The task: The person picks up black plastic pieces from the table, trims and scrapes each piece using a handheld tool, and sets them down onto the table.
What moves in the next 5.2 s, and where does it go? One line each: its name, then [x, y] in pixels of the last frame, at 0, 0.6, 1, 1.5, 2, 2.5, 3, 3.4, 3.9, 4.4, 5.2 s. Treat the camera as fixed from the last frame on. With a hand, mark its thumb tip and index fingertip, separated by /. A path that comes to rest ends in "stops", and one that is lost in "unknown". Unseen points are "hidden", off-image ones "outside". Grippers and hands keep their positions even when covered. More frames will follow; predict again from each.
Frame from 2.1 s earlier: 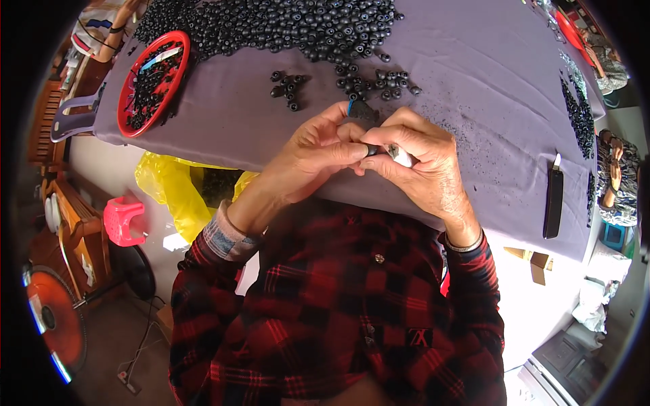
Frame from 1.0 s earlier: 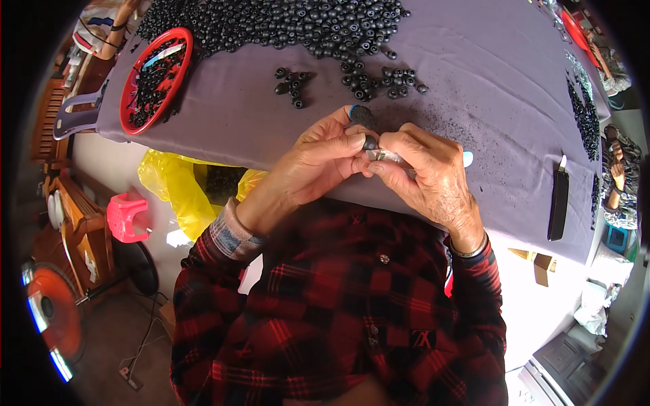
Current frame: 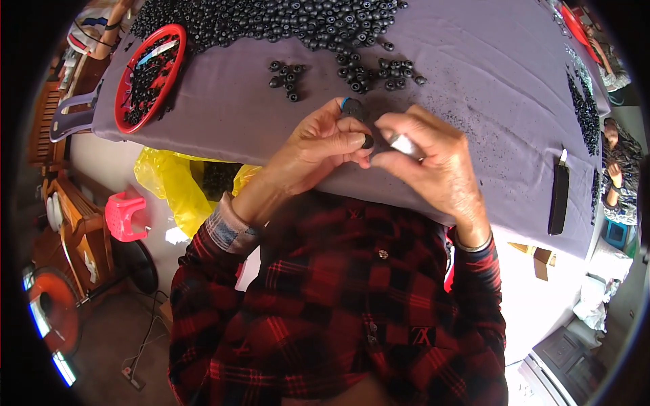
white and blue craft knife: [406, 146] [430, 99] [412, 86] [414, 147] [404, 151] [421, 130] [391, 150] [390, 154] [389, 159] [439, 82] [418, 143]
black plastic piece: [368, 141] [336, 128] [314, 120] [289, 111] stops
black plastic piece: hidden hidden hidden [379, 140] [376, 147] [370, 142] [367, 138] [372, 153] hidden hidden hidden
black plastic piece: [420, 80] [420, 80] [420, 80] [420, 80] [420, 80] [420, 80] [420, 80] [420, 80] [420, 80] [405, 102] [380, 139]
left hand: [360, 140]/[367, 114] [314, 126]/[312, 109] [295, 103]/[283, 88] [368, 136]/[378, 111] [368, 139]/[377, 121] [366, 137]/[375, 119] [359, 131]/[362, 115] [363, 145]/[368, 122] [363, 147]/[371, 122] [308, 125]/[304, 111] [370, 137]/[377, 114]
right hand: [383, 155]/[386, 128] [417, 98]/[417, 86] [407, 92]/[404, 77] [374, 150]/[382, 129] [367, 155]/[373, 139] [387, 131]/[386, 124] [370, 159]/[381, 149] [394, 123]/[399, 115] [368, 161]/[371, 147] [429, 87]/[433, 78] [379, 150]/[375, 129]

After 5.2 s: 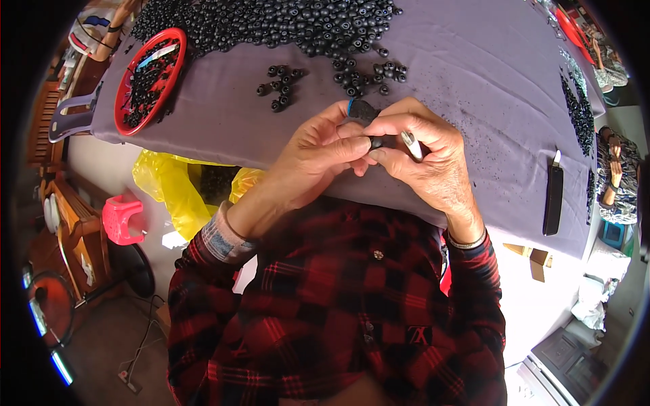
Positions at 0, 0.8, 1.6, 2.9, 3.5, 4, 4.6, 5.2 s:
white and blue craft knife: [412, 145] [406, 145] [385, 151] [392, 167] [389, 90] [389, 145] [397, 143] [376, 148]
black plastic piece: [376, 142] [367, 150] [363, 138] [363, 177] hidden hidden hidden hidden
black plastic piece: [384, 90] [384, 90] [384, 90] [384, 90] [374, 116] [364, 141] [363, 144] [356, 135]
left hand: [366, 139]/[373, 117] [365, 146]/[372, 131] [352, 133]/[359, 118] [356, 168]/[366, 142] [287, 106]/[278, 96] [354, 135]/[358, 115] [357, 139]/[362, 118] [347, 128]/[350, 109]
right hand: [375, 152]/[371, 132] [369, 152]/[368, 145] [377, 154]/[377, 140] [367, 162]/[374, 156] [381, 96]/[390, 85] [365, 144]/[364, 128] [359, 152]/[363, 140] [370, 154]/[373, 139]

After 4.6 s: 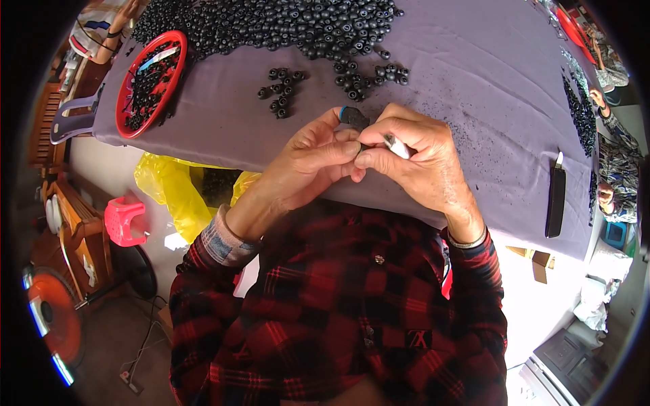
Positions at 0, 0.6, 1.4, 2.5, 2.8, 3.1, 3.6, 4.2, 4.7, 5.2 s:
white and blue craft knife: [398, 147] [377, 152] [414, 125] [428, 80] [409, 85] [398, 141] [394, 153] [403, 135] [380, 153] [414, 118]
black plastic piece: [364, 148] [357, 139] [359, 147] hidden hidden [294, 113] stops
black plastic piece: hidden hidden hidden hidden hidden [373, 137] [370, 151] [359, 141] [359, 144] [358, 149]
left hand: [358, 143]/[363, 121] [348, 132]/[350, 113] [354, 145]/[357, 113] [320, 135]/[316, 117] [297, 115]/[291, 100] [360, 137]/[360, 121] [360, 146]/[366, 127] [354, 136]/[357, 119] [350, 135]/[353, 122] [352, 147]/[356, 121]
right hand: [360, 156]/[365, 144] [371, 157]/[374, 142] [401, 136]/[404, 124] [413, 86]/[420, 78] [399, 93]/[406, 82] [375, 140]/[382, 125] [364, 157]/[373, 144] [387, 146]/[388, 129] [366, 161]/[372, 147] [407, 128]/[411, 118]

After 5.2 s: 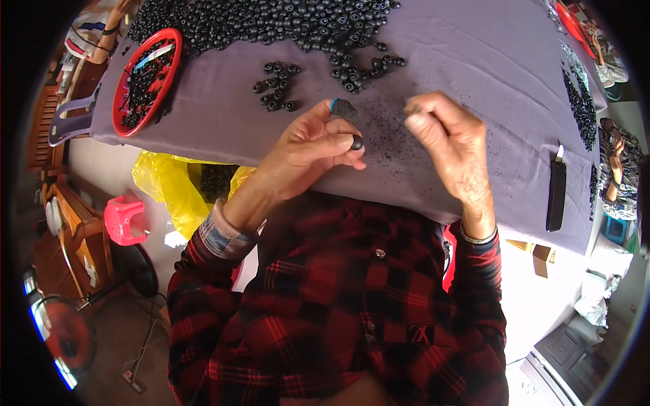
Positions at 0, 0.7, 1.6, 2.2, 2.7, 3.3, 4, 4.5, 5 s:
white and blue craft knife: [412, 111] [425, 66] [400, 143] [408, 133] [378, 149] [431, 124] [413, 53] [403, 32] [388, 152]
black plastic piece: [400, 62] hidden [369, 139] [366, 143] [357, 135] [357, 140] hidden hidden hidden
black plastic piece: [382, 47] [382, 47] [382, 47] [382, 47] [382, 47] [382, 47] [382, 47] [375, 89] [365, 149]
left hand: [349, 139]/[353, 114] [310, 122]/[305, 112] [362, 131]/[366, 115] [359, 135]/[367, 116] [347, 126]/[353, 112] [356, 137]/[357, 111] [328, 136]/[326, 116] [293, 103]/[282, 91] [360, 141]/[361, 124]
right hand: [406, 120]/[410, 110] [414, 70]/[418, 60] [367, 148]/[372, 134] [372, 135]/[372, 132] [370, 158]/[373, 139] [420, 126]/[413, 118] [401, 59]/[411, 60] [393, 46]/[403, 44] [360, 158]/[364, 138]

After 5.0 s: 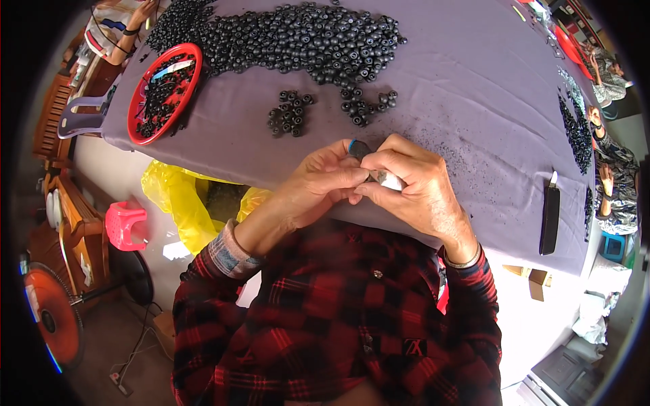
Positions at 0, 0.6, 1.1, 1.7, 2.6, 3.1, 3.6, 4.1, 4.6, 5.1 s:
white and blue craft knife: [390, 181] [398, 176] [382, 179] [380, 171] [388, 157] [365, 120] [403, 174] [394, 179] [405, 156] [377, 176]
black plastic piece: [370, 178] [369, 176] [362, 164] [363, 164] [348, 182] hidden hidden hidden hidden hidden
left hand: [365, 170]/[367, 155] [363, 171]/[368, 152] [354, 157]/[355, 143] [356, 162]/[358, 144] [343, 176]/[347, 156] [304, 132]/[293, 120] [360, 161]/[373, 147] [360, 170]/[366, 148] [355, 161]/[358, 145] [354, 162]/[359, 143]
right hand: [365, 185]/[369, 167] [364, 186]/[370, 169] [373, 184]/[376, 172] [373, 174]/[376, 167] [368, 161]/[375, 156] [362, 126]/[363, 113] [367, 176]/[370, 157] [362, 182]/[369, 164] [380, 163]/[384, 152] [362, 185]/[377, 177]

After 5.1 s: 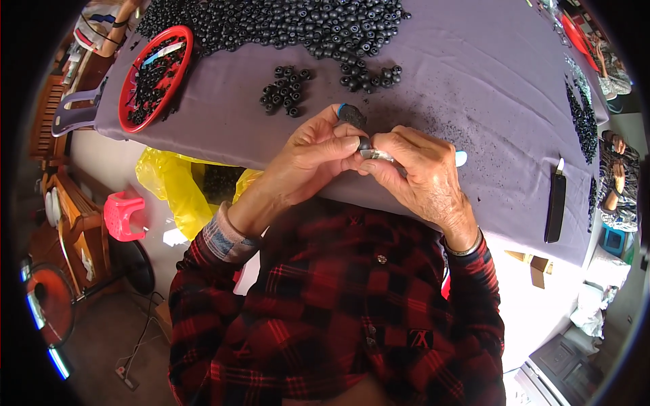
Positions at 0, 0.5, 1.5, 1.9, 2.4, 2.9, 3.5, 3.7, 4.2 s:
white and blue craft knife: [381, 155] [378, 126] [373, 82] [412, 132] [406, 153] [400, 149] [394, 146] [400, 138] [377, 91]
black plastic piece: [364, 143] [380, 192] hidden hidden hidden hidden hidden hidden hidden
black plastic piece: hidden hidden hidden [370, 130] [371, 153] [364, 154] [367, 149] [368, 157] hidden
left hand: [356, 140]/[361, 119] [372, 180]/[382, 149] [305, 108]/[294, 92] [361, 133]/[364, 93] [365, 149]/[376, 106] [359, 150]/[374, 126] [363, 145]/[374, 128] [362, 150]/[377, 129] [320, 133]/[311, 119]
right hand: [364, 165]/[380, 156] [417, 109]/[418, 110] [370, 88]/[383, 84] [366, 143]/[369, 129] [365, 161]/[369, 144] [365, 156]/[365, 153] [363, 154]/[368, 147] [368, 146]/[368, 151] [367, 99]/[371, 89]

